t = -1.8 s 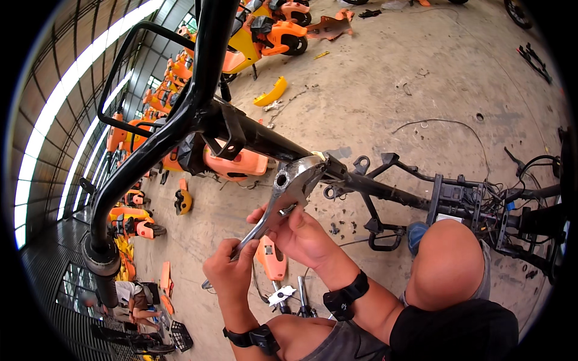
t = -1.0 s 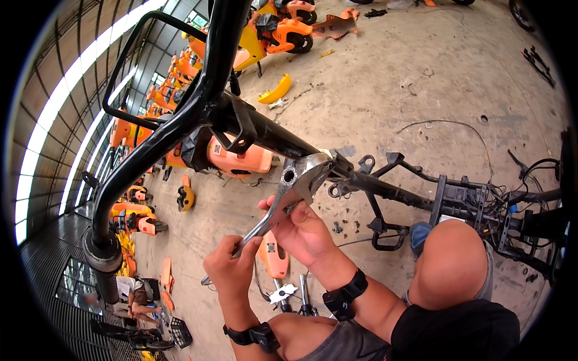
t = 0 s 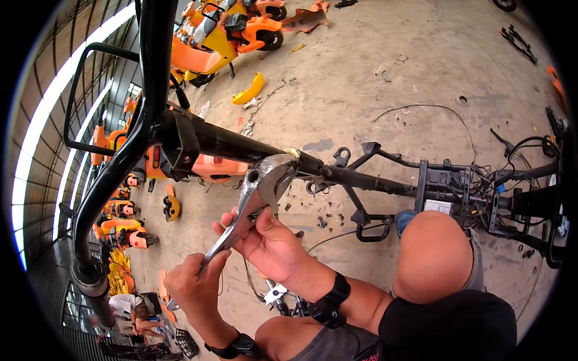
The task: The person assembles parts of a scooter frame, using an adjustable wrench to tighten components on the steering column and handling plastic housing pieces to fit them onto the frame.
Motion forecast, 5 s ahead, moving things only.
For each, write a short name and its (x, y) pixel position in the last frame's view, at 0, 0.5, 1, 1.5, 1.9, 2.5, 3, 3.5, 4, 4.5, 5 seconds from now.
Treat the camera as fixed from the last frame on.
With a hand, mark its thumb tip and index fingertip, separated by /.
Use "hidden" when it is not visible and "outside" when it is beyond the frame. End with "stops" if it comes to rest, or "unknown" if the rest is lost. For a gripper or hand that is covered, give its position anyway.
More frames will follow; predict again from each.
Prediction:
large silver adjustable wrench: (242, 219) (251, 221) (256, 226) (260, 238) (267, 237) (272, 256) (273, 254) (306, 268) (299, 250) (299, 235) (325, 239)
black scooter handlebar with stem: (155, 125) (155, 125) (155, 125) (155, 125) (155, 125) (215, 92) (209, 94) (223, 79) (223, 78) (231, 67) (231, 67)
left hand: (223, 254)/(204, 266) (234, 258)/(215, 271) (240, 266)/(226, 278) (249, 264)/(235, 262) (208, 292)/(192, 292) (127, 285)/(96, 279) (127, 289)/(98, 283) (115, 264)/(88, 260) (124, 263)/(90, 259) (225, 282)/(194, 265) (253, 277)/(242, 263)
right hand: (272, 210)/(237, 209) (280, 209)/(246, 209) (284, 208)/(251, 213) (295, 204)/(257, 209) (280, 189)/(273, 216) (277, 196)/(277, 219) (278, 192)/(275, 215) (303, 207)/(303, 231) (281, 251)/(296, 252) (294, 252)/(294, 240) (313, 250)/(315, 243)

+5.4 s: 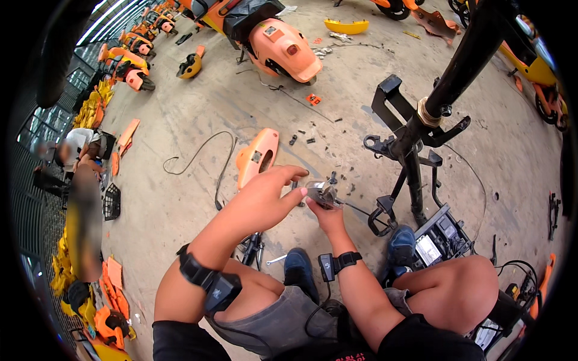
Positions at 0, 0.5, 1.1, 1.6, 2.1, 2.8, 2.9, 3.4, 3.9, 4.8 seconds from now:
large silver adjustable wrench: (322, 196) (318, 203) (313, 205) (307, 208) (315, 201) (297, 198) (296, 198) (305, 198) stops
left hand: (305, 191)/(303, 171) (312, 205)/(314, 187) (308, 199)/(306, 192) (304, 200)/(303, 189) (317, 182)/(305, 186) (300, 172)/(285, 187) (299, 172)/(285, 187) (311, 166)/(292, 182) (297, 172)/(287, 176) (292, 179)/(287, 178)
right hand: (308, 199)/(312, 192) (300, 204)/(303, 198) (295, 209)/(299, 202) (291, 212)/(294, 207) (296, 204)/(299, 199) (288, 208)/(293, 207) (286, 208)/(291, 206) (292, 207)/(293, 197) stops

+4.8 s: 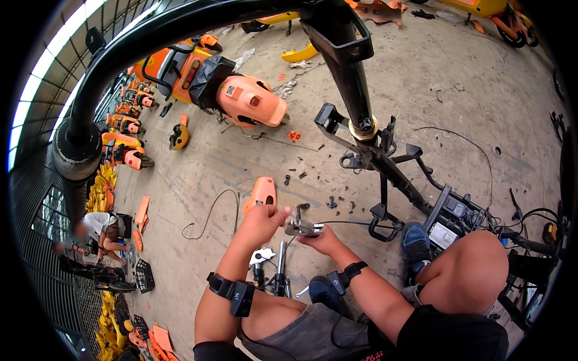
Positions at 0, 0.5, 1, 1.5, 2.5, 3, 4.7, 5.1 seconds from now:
large silver adjustable wrench: (303, 228) (307, 227) (309, 228) (308, 230) (309, 228) (310, 227) (305, 216) (302, 212)
left hand: (284, 220)/(280, 220) (295, 219)/(293, 207) (306, 232)/(305, 218) (302, 233)/(300, 222) (300, 231)/(297, 218) (303, 226)/(301, 214) (360, 166)/(353, 159) (361, 168)/(369, 178)
right hand: (298, 240)/(298, 233) (300, 237)/(300, 229) (299, 238)/(299, 233) (297, 241)/(297, 235) (299, 239)/(297, 231) (300, 236)/(300, 228) (304, 229)/(304, 215) (303, 228)/(302, 216)

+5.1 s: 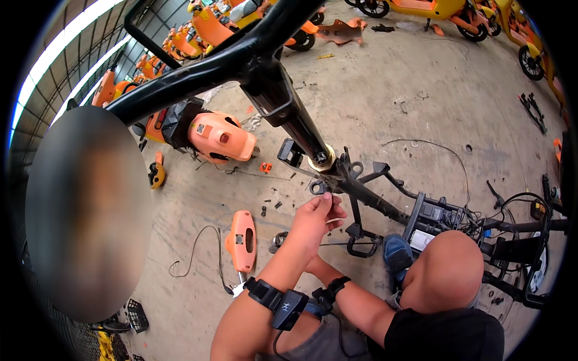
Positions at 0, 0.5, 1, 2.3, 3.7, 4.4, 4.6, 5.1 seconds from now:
large silver adjustable wrench: (279, 242) (277, 245) hidden (294, 250) (287, 228) (290, 208) (287, 206) (287, 201)
left hand: (326, 194)/(336, 202) (332, 194)/(341, 203) (313, 206)/(302, 184) (304, 212)/(293, 186) (271, 266)/(293, 272) (283, 249)/(287, 258) (281, 245)/(283, 251) (281, 237)/(284, 242)
right hand: (282, 257)/(279, 245) (282, 257)/(279, 247) (281, 256)/(280, 252) (280, 260)/(279, 255) (262, 244)/(265, 245) (299, 211)/(282, 237) (297, 213)/(274, 225) (298, 207)/(282, 225)

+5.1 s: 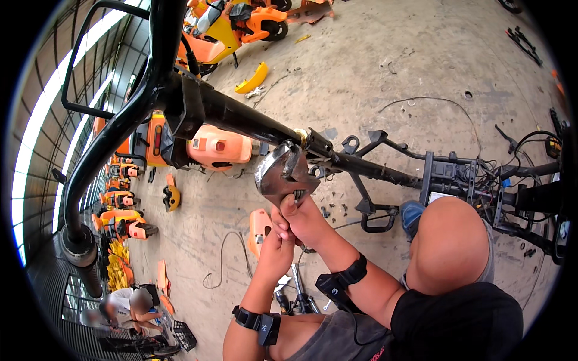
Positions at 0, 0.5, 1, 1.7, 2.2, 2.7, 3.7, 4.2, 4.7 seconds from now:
large silver adjustable wrench: (285, 192) (283, 195) (279, 194) stops
left hand: (290, 229)/(295, 233) (291, 221)/(295, 220) (291, 222)/(295, 220) (284, 223)/(287, 226) (286, 225)/(289, 230) (289, 224)/(294, 227) (283, 223)/(288, 228) (276, 222)/(280, 227) (278, 220)/(280, 223)
right hand: (290, 197)/(284, 218) (295, 199)/(274, 202) (299, 195)/(278, 190) (296, 196)/(274, 192) (292, 198)/(278, 190) (297, 192)/(283, 188) (304, 193)/(271, 188) (286, 191)/(274, 188) (293, 189)/(279, 186)

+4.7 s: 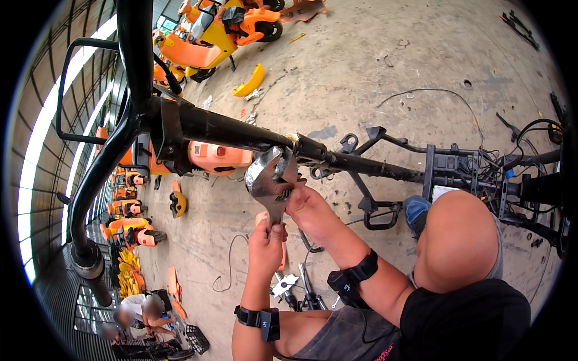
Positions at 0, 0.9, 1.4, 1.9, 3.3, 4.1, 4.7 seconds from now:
large silver adjustable wrench: (274, 197) (272, 197) (273, 197) (276, 196) (271, 195) (257, 197) (256, 196)
left hand: (277, 224)/(281, 226) (282, 222)/(284, 227) (281, 222)/(284, 227) (285, 224)/(286, 233) (275, 222)/(275, 228) (249, 227)/(239, 237) (246, 228)/(237, 238)
right hand: (288, 193)/(275, 191) (291, 194)/(273, 191) (291, 193)/(271, 189) (294, 195)/(271, 185) (289, 194)/(267, 188) (276, 201)/(254, 188) (273, 200)/(255, 190)

